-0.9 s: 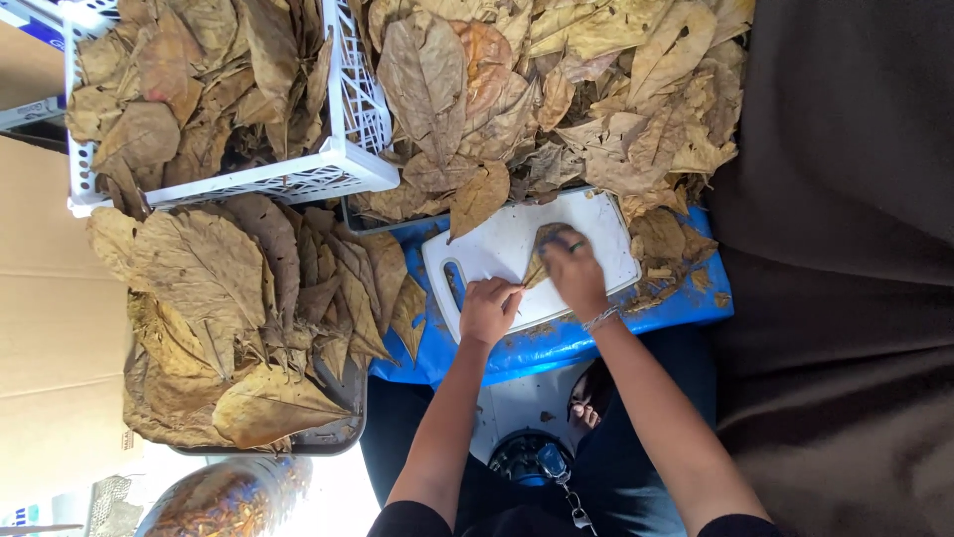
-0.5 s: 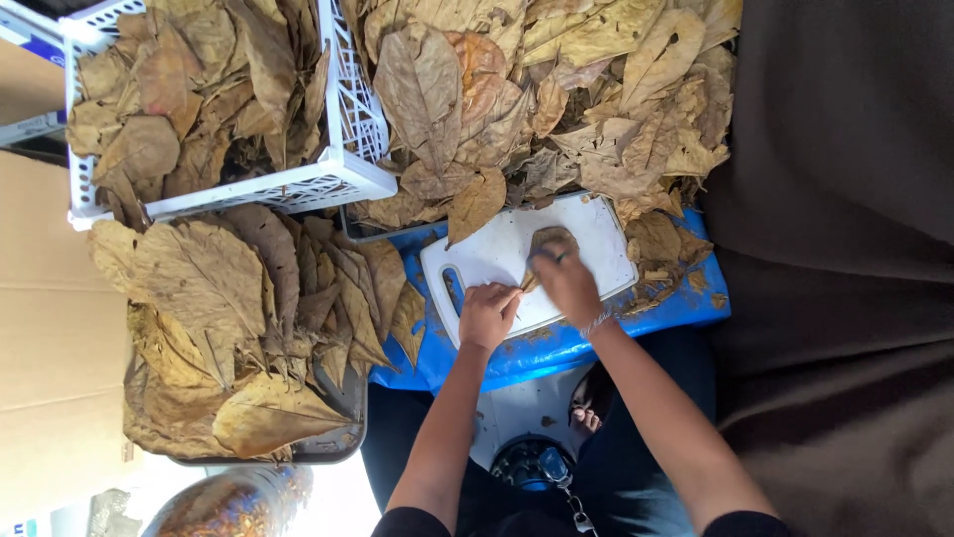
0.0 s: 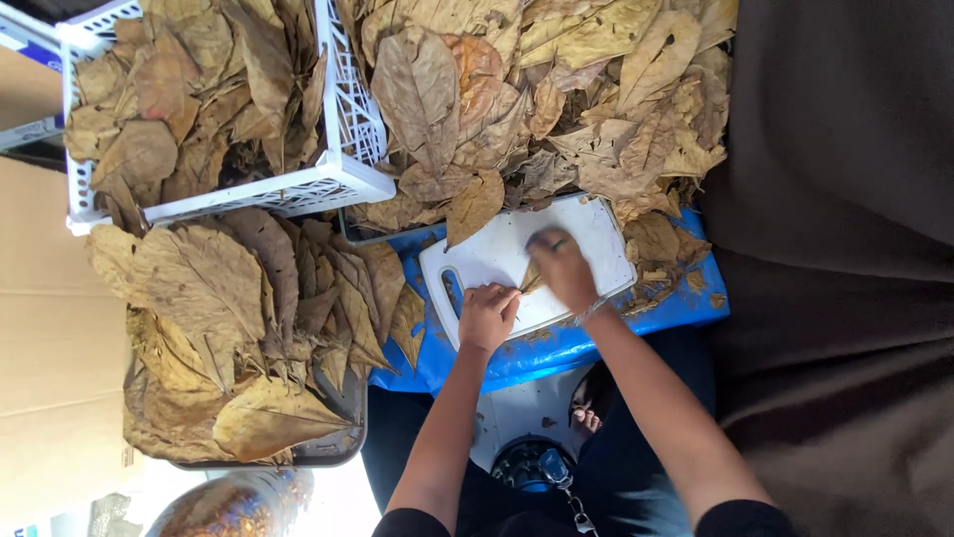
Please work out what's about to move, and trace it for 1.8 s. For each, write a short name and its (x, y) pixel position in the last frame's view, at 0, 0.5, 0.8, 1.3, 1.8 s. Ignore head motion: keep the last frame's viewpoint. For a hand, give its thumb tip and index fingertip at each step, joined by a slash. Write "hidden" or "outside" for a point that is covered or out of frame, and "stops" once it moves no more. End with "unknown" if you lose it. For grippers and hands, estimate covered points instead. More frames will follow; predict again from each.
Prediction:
small gray wiping pad: (541, 242) (552, 250) (516, 273) stops
right hand: (533, 252)/(527, 246) (547, 261)/(541, 257) (511, 287)/(501, 282) (519, 282)/(511, 277) (518, 284)/(508, 276)

